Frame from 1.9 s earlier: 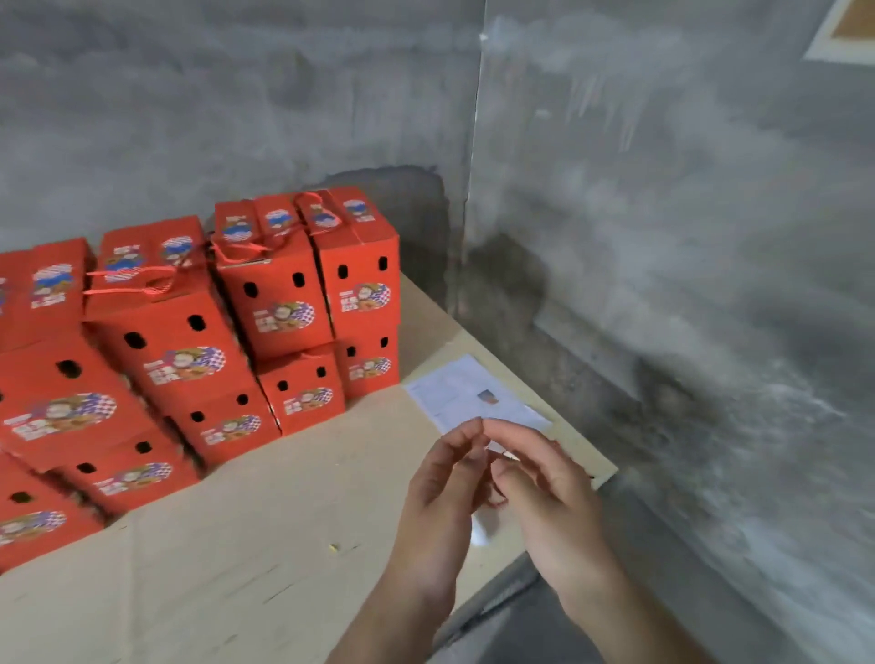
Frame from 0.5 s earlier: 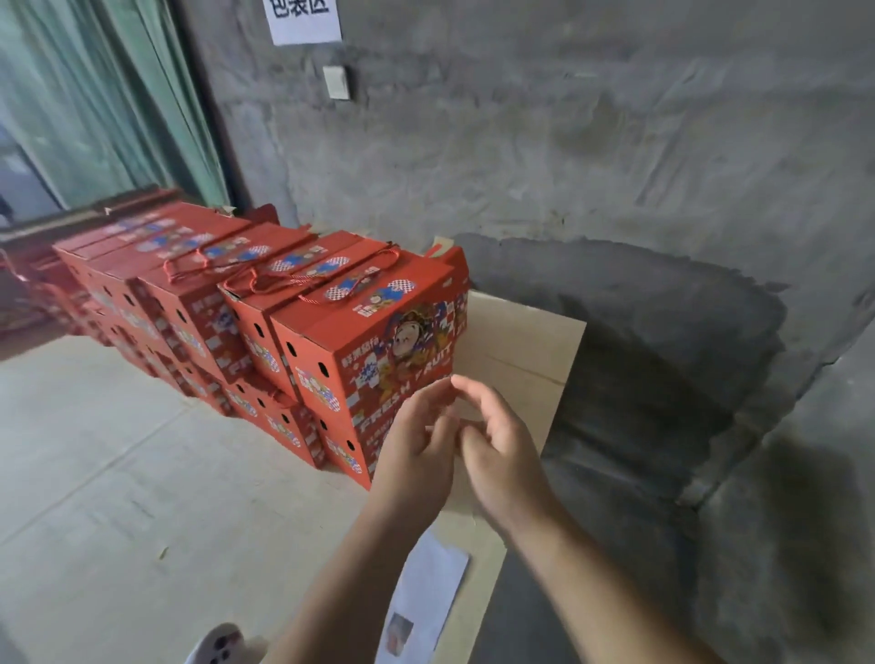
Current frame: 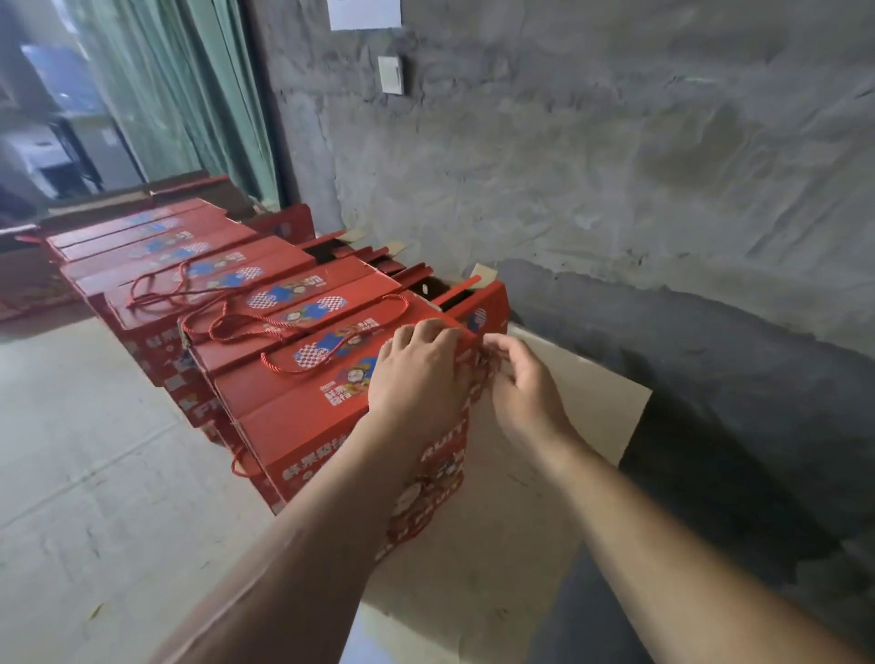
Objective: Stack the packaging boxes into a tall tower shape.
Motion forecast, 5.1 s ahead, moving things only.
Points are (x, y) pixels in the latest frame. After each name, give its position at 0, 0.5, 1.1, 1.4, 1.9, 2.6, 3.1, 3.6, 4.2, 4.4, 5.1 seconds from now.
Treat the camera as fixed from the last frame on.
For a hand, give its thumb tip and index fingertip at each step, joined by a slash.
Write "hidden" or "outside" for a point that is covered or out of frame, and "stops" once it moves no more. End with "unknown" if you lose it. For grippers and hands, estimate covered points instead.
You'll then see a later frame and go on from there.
red fruit gift box with rope handles: (481, 312) (476, 323) (494, 335) (502, 342) (553, 386) (637, 498) outside outside outside outside (23, 475)
left hand: (473, 357)/(466, 323) (475, 321)/(456, 291) (515, 341)/(494, 330) (542, 380)/(522, 360) (554, 378)/(539, 372) (610, 487)/(557, 473) outside outside outside outside outside
right hand: (487, 363)/(475, 340) (423, 355)/(416, 329) (531, 346)/(524, 341) (510, 375)/(540, 338) (598, 402)/(596, 407) (729, 533)/(739, 542) outside outside outside outside (80, 465)/(110, 441)

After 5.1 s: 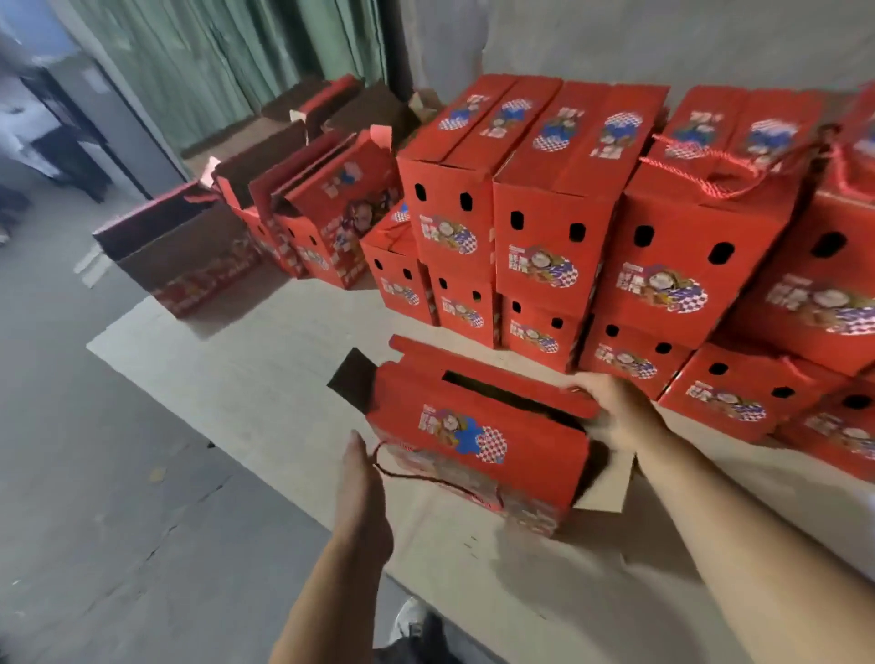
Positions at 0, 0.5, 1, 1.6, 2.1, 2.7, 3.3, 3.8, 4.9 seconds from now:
red fruit gift box with rope handles: (479, 441) (453, 432) (453, 442) (446, 446) (405, 429) (408, 428) (393, 424) (417, 434) (422, 433)
left hand: (353, 433)/(377, 433) (382, 345)/(414, 363) (412, 336)/(423, 365) (422, 375)/(443, 365) (381, 371)/(378, 327) (377, 346)/(394, 340) (317, 361)/(377, 368) (370, 392)/(378, 357) (392, 390)/(408, 357)
right hand: (571, 417)/(567, 387) (573, 439)/(571, 420) (524, 484)/(535, 513) (480, 506)/(542, 459) (442, 482)/(490, 436) (479, 463)/(483, 449) (513, 448)/(494, 429) (500, 443)/(579, 432) (468, 433)/(514, 399)

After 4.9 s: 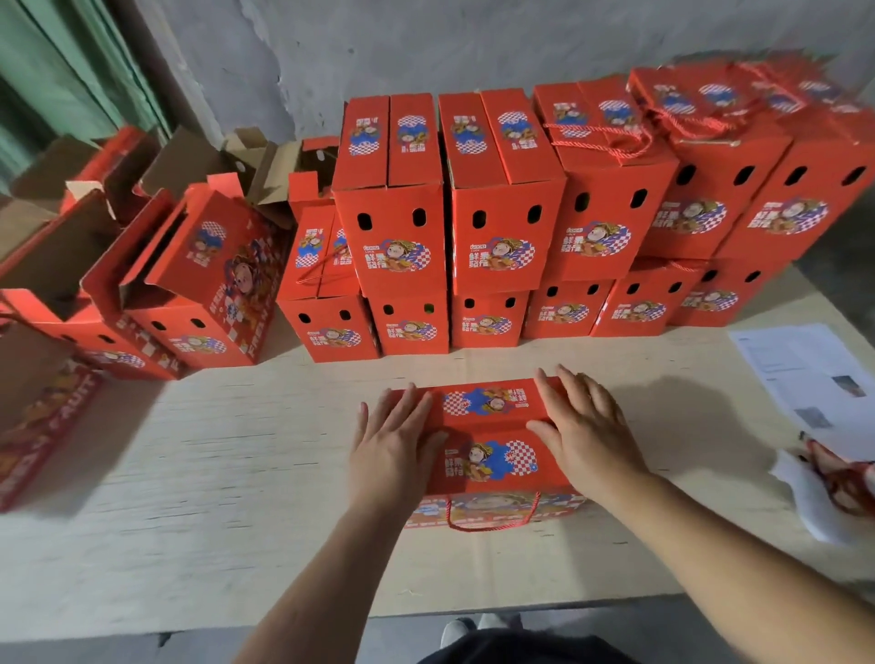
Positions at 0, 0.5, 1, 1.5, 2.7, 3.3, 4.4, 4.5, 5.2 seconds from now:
red fruit gift box with rope handles: (488, 452) (477, 449) (478, 440) (469, 421) (470, 414) (464, 417) (459, 418) (460, 419) (471, 392)
left hand: (445, 428)/(425, 391) (448, 430)/(422, 381) (419, 391)/(416, 406) (410, 374)/(396, 372) (455, 440)/(410, 370) (448, 449)/(421, 386) (448, 438)/(409, 392) (452, 416)/(413, 372) (394, 369)/(388, 352)
right hand: (531, 426)/(542, 377) (528, 433)/(545, 371) (581, 381)/(569, 393) (551, 365)/(546, 364) (516, 431)/(538, 360) (518, 445)/(542, 368) (518, 371)/(519, 336) (519, 379)/(522, 338) (546, 342)/(549, 327)

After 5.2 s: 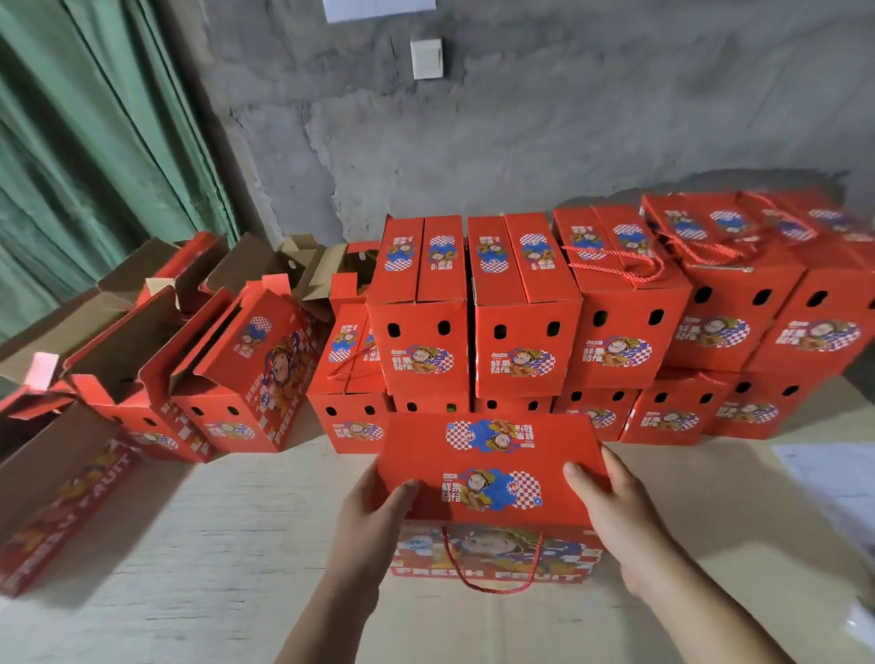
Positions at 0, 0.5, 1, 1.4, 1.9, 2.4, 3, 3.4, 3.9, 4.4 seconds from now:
red fruit gift box with rope handles: (492, 496) (461, 296) (469, 211) (473, 220) (529, 205) stops
red fruit gift box with rope handles: (249, 370) (249, 370) (249, 370) (249, 370) (249, 370) (249, 370) (248, 354) (250, 358) (291, 441) (365, 515)
left hand: (410, 476)/(406, 456) (320, 238)/(307, 212) (377, 118)/(348, 120) (407, 217)/(391, 221) (398, 359)/(414, 341) (218, 415)/(230, 394) (216, 380)/(207, 350) (210, 406)/(204, 359) (270, 540)/(297, 484) (426, 604)/(417, 522)
right hand: (566, 457)/(570, 441) (571, 212)/(557, 172) (562, 82)/(575, 70) (552, 110)/(589, 92) (372, 321)/(403, 291) (184, 408)/(200, 406) (227, 386)/(219, 337) (231, 397)/(252, 359) (315, 463)/(308, 491) (459, 489)/(466, 512)

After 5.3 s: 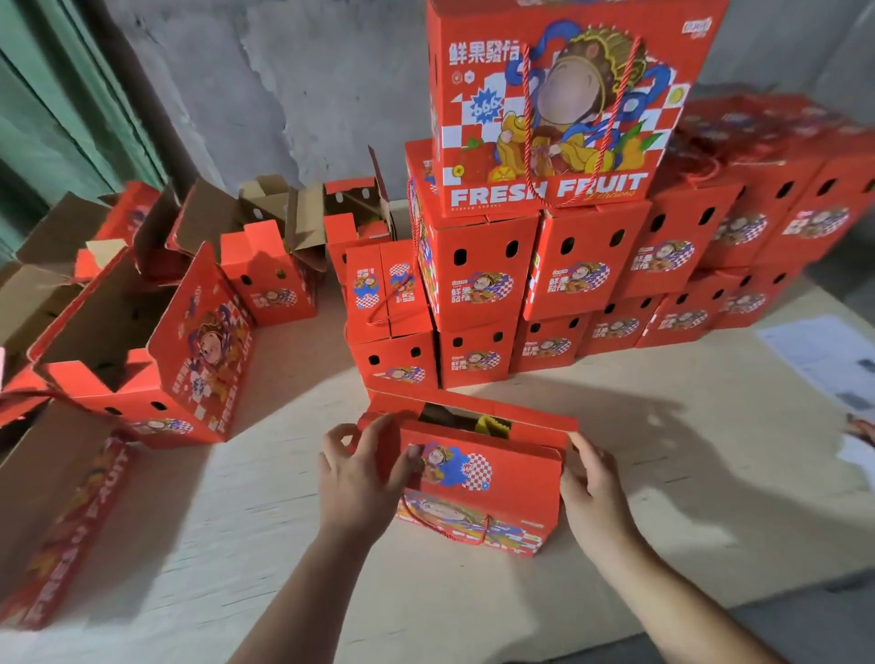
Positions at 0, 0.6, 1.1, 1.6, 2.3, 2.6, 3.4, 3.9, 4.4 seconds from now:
red fruit gift box with rope handles: (468, 472) (465, 482) (450, 490) (455, 491) (457, 495) (457, 493) (458, 494) (455, 493) (454, 488)
left hand: (417, 446)/(389, 417) (408, 521)/(377, 470) (375, 513)/(367, 491) (410, 502)/(373, 443) (423, 490)/(386, 424) (418, 478)/(385, 427) (409, 473)/(403, 440) (394, 473)/(369, 433) (452, 558)/(429, 476)
right hand: (565, 461)/(561, 428) (531, 459)/(553, 413) (523, 457)/(539, 435) (526, 453)/(559, 422) (456, 549)/(473, 462) (469, 521)/(471, 489) (482, 502)/(482, 477) (475, 500)/(471, 469) (478, 549)/(484, 462)

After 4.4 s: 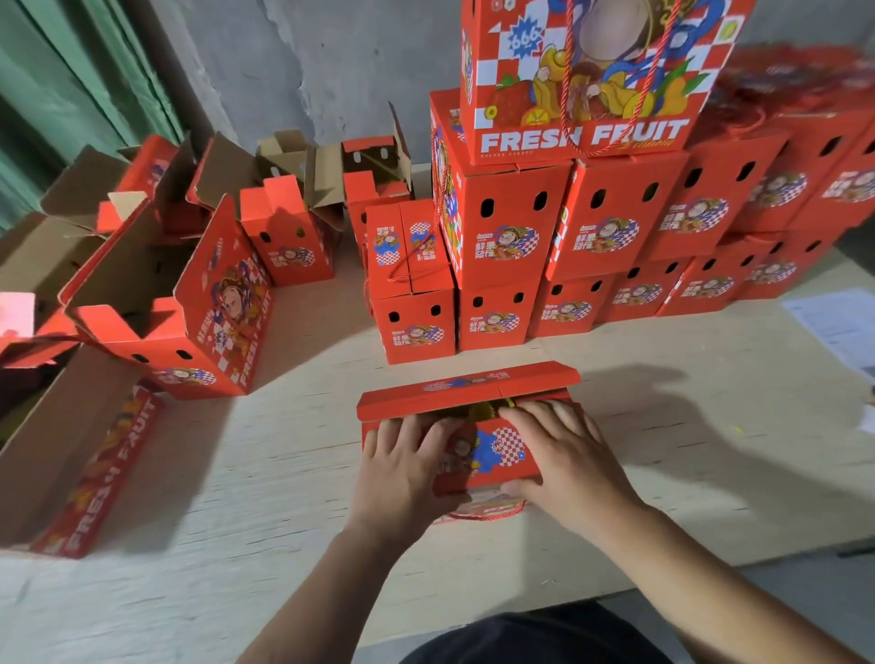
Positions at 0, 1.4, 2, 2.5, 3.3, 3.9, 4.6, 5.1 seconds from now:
red fruit gift box with rope handles: (472, 441) (470, 442) (471, 445) (492, 447) (473, 452) (479, 441) stops
left hand: (472, 502)/(450, 424) (436, 405)/(413, 386) (448, 434)/(421, 378) (528, 469)/(447, 392) (403, 467)/(428, 385) (455, 483)/(432, 370) (434, 431)/(425, 410) (484, 474)/(460, 403)
right hand: (498, 493)/(505, 412) (472, 468)/(486, 409) (479, 474)/(495, 430) (487, 403)/(513, 387) (432, 486)/(452, 403) (453, 483)/(474, 382) (499, 437)/(509, 384) (509, 388)/(509, 357)

